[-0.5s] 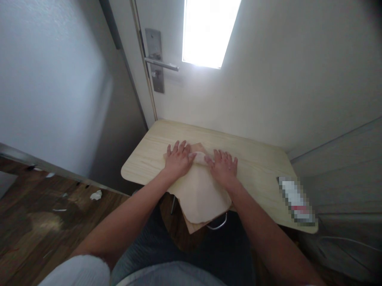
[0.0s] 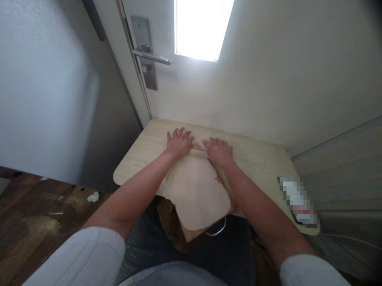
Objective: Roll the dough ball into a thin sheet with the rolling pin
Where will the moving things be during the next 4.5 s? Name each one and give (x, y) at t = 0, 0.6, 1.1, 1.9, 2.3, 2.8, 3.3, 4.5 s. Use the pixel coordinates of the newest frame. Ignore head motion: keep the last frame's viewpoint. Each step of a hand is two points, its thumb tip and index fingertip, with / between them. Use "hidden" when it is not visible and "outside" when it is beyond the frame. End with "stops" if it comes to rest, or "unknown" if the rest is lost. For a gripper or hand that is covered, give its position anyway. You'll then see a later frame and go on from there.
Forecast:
wooden rolling pin: (199, 153) (195, 168) (196, 168) (196, 153) (195, 161) (196, 156) (199, 146) (204, 172)
pale dough sheet: (198, 191) (194, 190) (195, 191) (196, 191) (194, 193) (197, 190) (196, 190) (195, 180)
wooden cutting board with metal handle: (195, 191) (195, 191) (195, 191) (195, 191) (195, 191) (195, 191) (195, 191) (191, 182)
left hand: (192, 138)/(191, 132) (187, 166)/(183, 152) (188, 167)/(181, 153) (192, 139)/(190, 133) (187, 156)/(184, 144) (190, 147)/(187, 141) (194, 131)/(192, 132) (178, 189)/(181, 178)
right hand: (204, 142)/(210, 140) (201, 172)/(212, 160) (202, 171)/(212, 159) (202, 142)/(210, 138) (197, 164)/(207, 153) (197, 158)/(208, 145) (205, 137)/(212, 143) (215, 181)/(216, 175)

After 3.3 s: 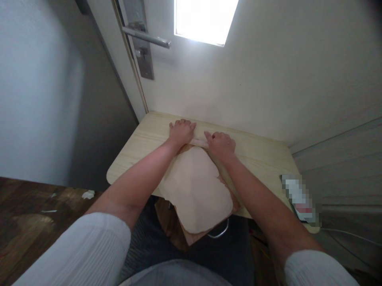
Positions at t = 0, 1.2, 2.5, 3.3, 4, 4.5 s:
wooden rolling pin: (200, 143) (206, 170) (212, 162) (223, 178) (219, 154) (221, 157)
pale dough sheet: (197, 189) (196, 179) (199, 182) (199, 180) (199, 183) (199, 183)
wooden cutting board with metal handle: (196, 191) (193, 181) (198, 182) stops
left hand: (195, 127)/(193, 128) (179, 189)/(182, 177) (206, 146)/(205, 142) (217, 182)/(215, 164) (218, 139)/(215, 133) (220, 145)/(217, 138)
right hand: (207, 133)/(214, 140) (217, 180)/(218, 174) (222, 153)/(228, 145) (235, 183)/(236, 172) (229, 143)/(232, 139) (232, 142)/(236, 141)

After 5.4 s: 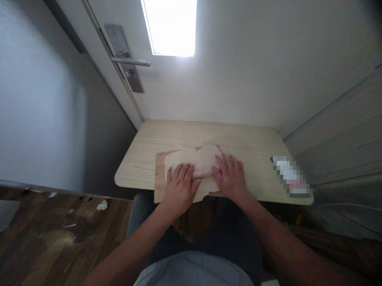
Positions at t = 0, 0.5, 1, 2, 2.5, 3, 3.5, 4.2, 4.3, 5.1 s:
wooden rolling pin: (204, 172) (199, 158) (197, 155) (199, 155) (199, 155) (205, 177) (210, 168) (211, 165) (210, 172) (208, 160)
left hand: (197, 180)/(195, 168) (192, 154)/(189, 144) (190, 144)/(187, 137) (195, 144)/(190, 135) (195, 148)/(192, 139) (199, 175)/(198, 164) (202, 154)/(200, 145) (204, 149)/(202, 141) (203, 160)/(200, 148) (204, 143)/(202, 136)
right hand: (214, 168)/(216, 157) (204, 144)/(208, 136) (201, 137)/(208, 132) (200, 141)/(206, 133) (202, 146)/(207, 136) (208, 184)/(215, 169) (221, 161)/(226, 152) (221, 156)/(225, 148) (220, 166)/(225, 155) (212, 147)/(222, 139)

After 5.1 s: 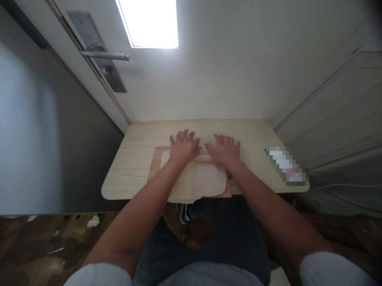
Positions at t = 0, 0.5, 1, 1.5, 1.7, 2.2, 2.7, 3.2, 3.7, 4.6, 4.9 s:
wooden rolling pin: (204, 158) (203, 156) (205, 172) (201, 161) (200, 154) (200, 151) (202, 164) (199, 170) (197, 153) (195, 147) (196, 150)
left hand: (198, 141)/(194, 134) (197, 136)/(193, 135) (201, 169)/(194, 155) (200, 148)/(193, 138) (197, 136)/(191, 132) (195, 129)/(189, 129) (200, 153)/(192, 144) (194, 172)/(190, 156) (191, 141)/(187, 136) (188, 124)/(183, 129) (189, 135)/(187, 135)
right hand: (207, 144)/(215, 136) (208, 140)/(215, 135) (211, 170)/(217, 156) (206, 147)/(211, 138) (203, 136)/(209, 131) (205, 129)/(210, 129) (205, 153)/(214, 143) (206, 167)/(214, 153) (198, 137)/(204, 132) (196, 125)/(203, 128) (199, 129)/(206, 129)

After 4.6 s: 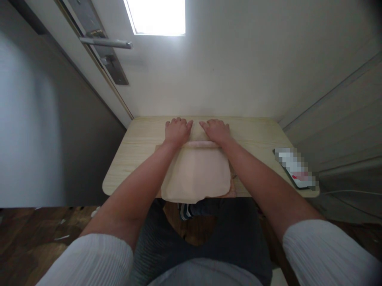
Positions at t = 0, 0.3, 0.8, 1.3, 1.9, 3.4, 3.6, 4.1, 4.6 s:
wooden rolling pin: (198, 145) (200, 149) (200, 162) (202, 181) (199, 156) (198, 155) (199, 170) (194, 163) (192, 157)
left hand: (192, 121)/(187, 126) (193, 132)/(191, 133) (196, 156)/(190, 142) (192, 201)/(189, 177) (194, 145)/(189, 136) (194, 144)/(190, 134) (193, 177)/(191, 159) (190, 166)/(186, 149) (189, 156)/(186, 143)
right hand: (201, 122)/(207, 125) (204, 126)/(211, 126) (206, 153)/(216, 141) (209, 202)/(218, 178) (203, 144)/(210, 134) (202, 143)/(210, 132) (203, 179)/(210, 159) (199, 160)/(204, 146) (195, 157)/(201, 144)

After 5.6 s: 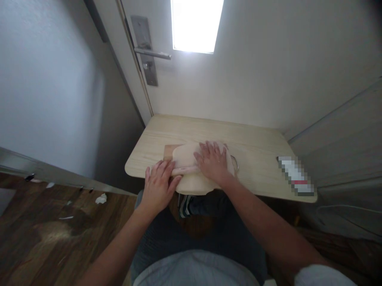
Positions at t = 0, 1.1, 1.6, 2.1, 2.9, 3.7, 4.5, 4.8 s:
wooden rolling pin: (187, 170) (191, 168) (190, 156) (193, 171) (191, 155) (192, 174) (186, 155) (189, 163)
left hand: (179, 177)/(176, 163) (193, 167)/(189, 154) (187, 146)/(184, 139) (193, 174)/(190, 159) (186, 145)/(183, 138) (198, 180)/(189, 163) (183, 147)/(179, 140) (190, 159)/(186, 149)
right hand: (197, 155)/(201, 144) (198, 154)/(202, 143) (196, 132)/(201, 130) (206, 160)/(209, 149) (198, 134)/(201, 129) (207, 160)/(209, 149) (188, 134)/(191, 129) (196, 144)/(199, 137)

